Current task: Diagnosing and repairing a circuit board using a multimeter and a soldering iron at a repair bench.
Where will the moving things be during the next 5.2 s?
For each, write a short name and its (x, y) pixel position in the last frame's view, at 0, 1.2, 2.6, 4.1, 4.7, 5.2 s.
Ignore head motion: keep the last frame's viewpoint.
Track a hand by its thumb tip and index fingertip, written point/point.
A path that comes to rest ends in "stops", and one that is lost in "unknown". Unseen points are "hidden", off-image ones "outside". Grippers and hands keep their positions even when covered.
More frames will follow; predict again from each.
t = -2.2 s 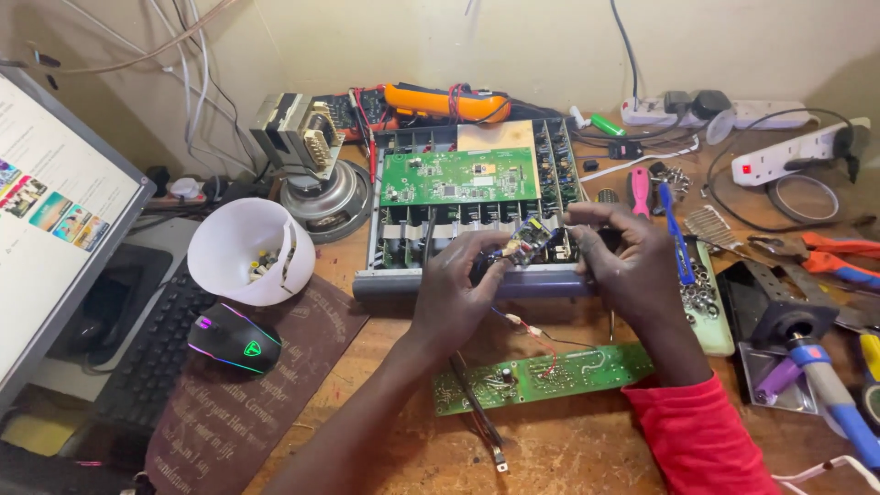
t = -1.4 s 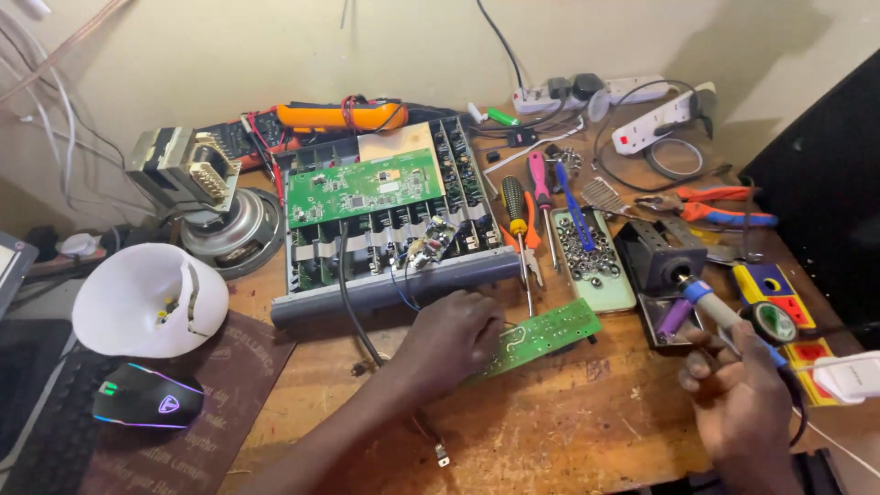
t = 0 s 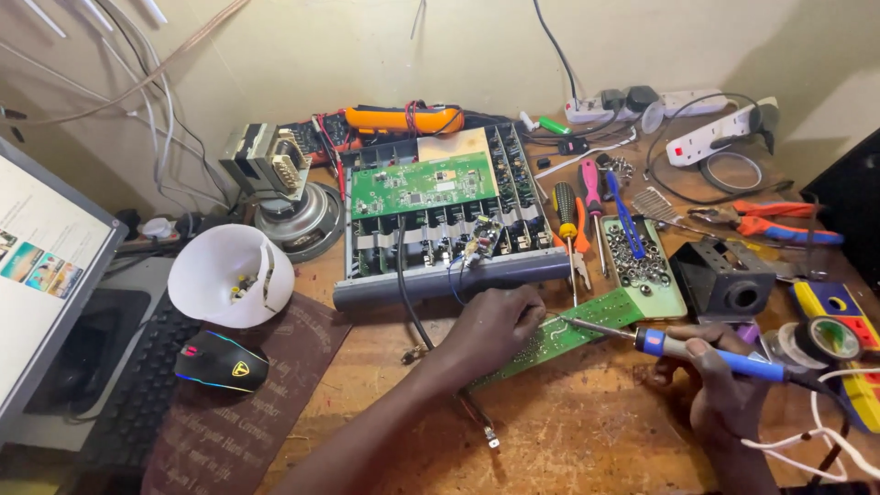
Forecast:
small power module with blue wires: (480, 239) (480, 239) (480, 239) (480, 239) (480, 239) (463, 246)
blue-handled soldering iron: (677, 348) (663, 358) (635, 373) (828, 371) (792, 353) (760, 333)
left hand: (540, 309)/(539, 321) (537, 310)/(536, 321) (511, 333)/(522, 318) (447, 264)/(452, 258) (460, 264)/(452, 250) (460, 265)/(456, 250)
right hand: (693, 343)/(666, 335) (677, 360)/(659, 353) (648, 373)/(631, 364) (831, 362)/(836, 370) (797, 336)/(800, 343) (711, 300)/(689, 322)

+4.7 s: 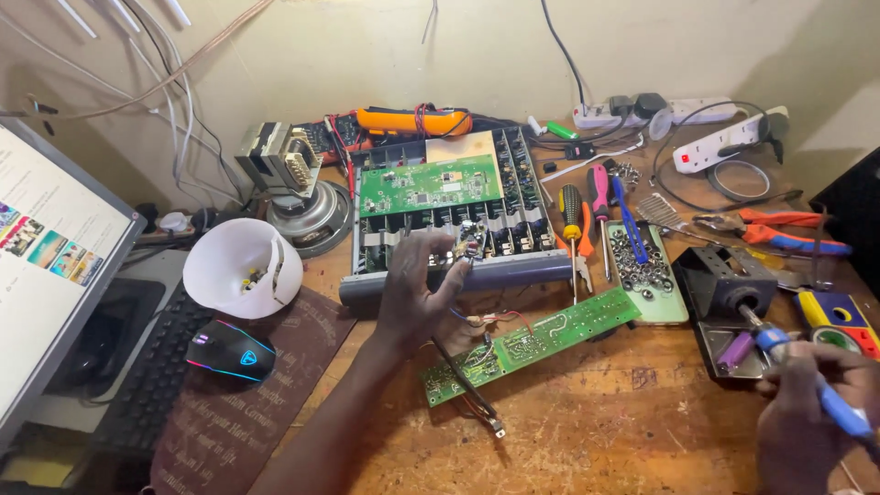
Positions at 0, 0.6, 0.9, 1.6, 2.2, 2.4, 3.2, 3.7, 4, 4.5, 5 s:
small power module with blue wires: (470, 242) (460, 248) (462, 258) (452, 253) (435, 249) (439, 244) (432, 242) (436, 253) (444, 252) (434, 252) (434, 254)
blue-handled soldering iron: (792, 363) (759, 342) stops
left hand: (460, 265)/(452, 252) (460, 267)/(457, 251) (444, 261)/(449, 244) (448, 271)/(450, 242) (444, 263)/(437, 248) (441, 270)/(437, 235) (456, 250)/(456, 248) (466, 271)/(461, 264) (468, 268)/(466, 266) (457, 264)/(451, 252) (446, 261)/(451, 253)
right hand: (797, 345)/(800, 353) (709, 307)/(686, 329) (483, 273)/(491, 227) (474, 245)/(467, 223) (450, 266)/(441, 266) (457, 263)/(455, 269) (474, 251)/(457, 249) (474, 258)/(459, 263) (481, 262)/(468, 274) (474, 248)/(451, 242) (463, 252)/(448, 237)

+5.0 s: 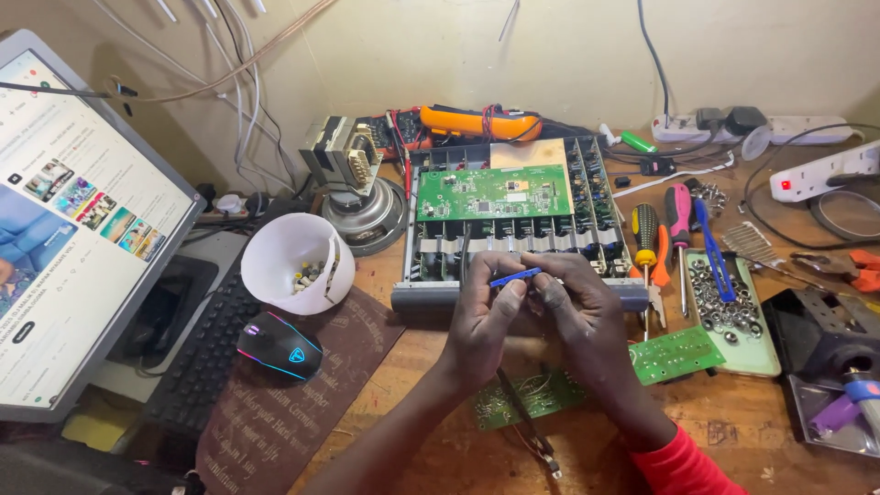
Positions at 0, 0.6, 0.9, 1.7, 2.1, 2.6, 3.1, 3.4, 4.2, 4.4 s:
small power module with blue wires: (516, 282) (521, 292) (525, 297) (524, 291) (531, 296) (512, 283) (516, 283) (516, 290) (514, 282) (509, 275)
left hand: (519, 285)/(523, 276) (521, 294)/(526, 283) (529, 294)/(533, 286) (525, 291)/(526, 283) (528, 294)/(530, 286) (510, 285)/(512, 278) (515, 269)/(528, 265) (502, 261)/(511, 252) (509, 265)/(509, 250) (530, 296)/(508, 251)
right hand: (540, 278)/(524, 259) (547, 281)/(526, 267) (545, 297)/(530, 284) (546, 292)/(532, 273) (549, 301)/(548, 288) (533, 286)/(527, 272) (537, 280)/(531, 269) (530, 285)/(529, 280) (568, 281)/(571, 279) (555, 274)/(539, 272)

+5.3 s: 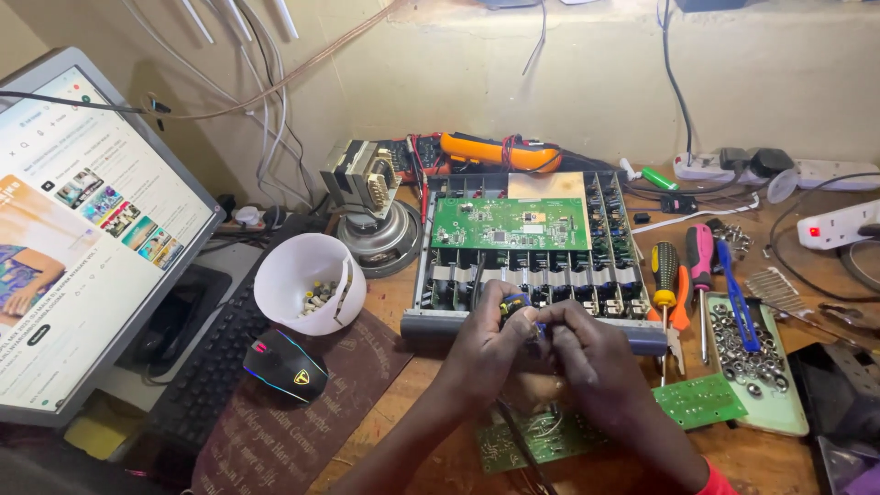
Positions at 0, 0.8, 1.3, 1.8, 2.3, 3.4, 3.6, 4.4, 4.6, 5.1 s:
small power module with blue wires: (521, 315) (533, 329) (539, 333) (521, 317) (524, 312) (533, 295) (511, 292) (543, 316) (543, 322) (545, 323)
left hand: (530, 313)/(524, 312) (552, 345)/(528, 319) (557, 352)/(535, 325) (532, 332)/(522, 310) (530, 321)/(540, 302) (510, 296)/(515, 278) (496, 287)/(488, 288) (550, 328)/(544, 308) (547, 338)/(543, 319) (545, 331)/(549, 332)
right hand: (556, 329)/(537, 332) (549, 332)/(538, 330) (550, 338)/(555, 352) (553, 331)/(529, 320) (547, 329)/(532, 323) (577, 302)/(578, 281) (625, 298)/(623, 290) (565, 327)/(550, 330) (556, 330)/(554, 373) (559, 331)/(549, 339)

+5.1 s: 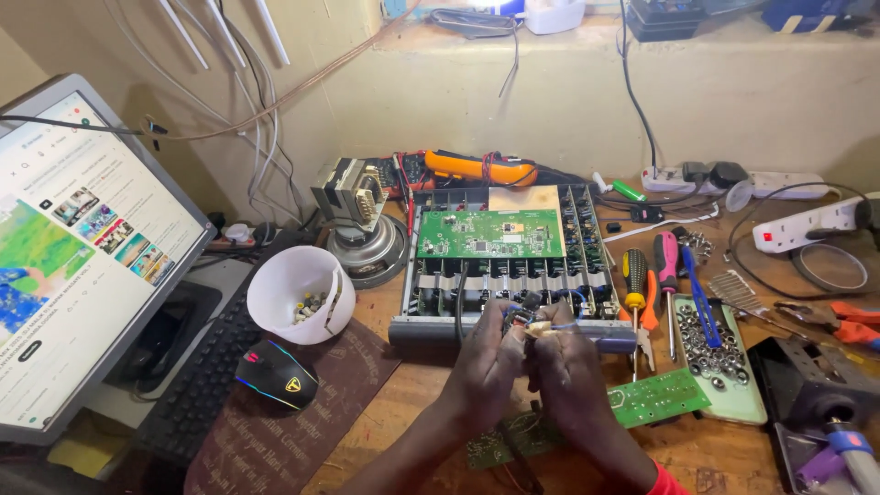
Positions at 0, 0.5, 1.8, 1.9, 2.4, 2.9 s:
small power module with blue wires: (521, 320) (505, 318) (510, 311) (510, 309) (514, 306) (515, 304)
left hand: (520, 326)/(525, 328) (499, 308)/(508, 315) (521, 317)/(511, 292) (530, 324)/(512, 282) (520, 320)/(514, 285) (520, 319)/(515, 286)

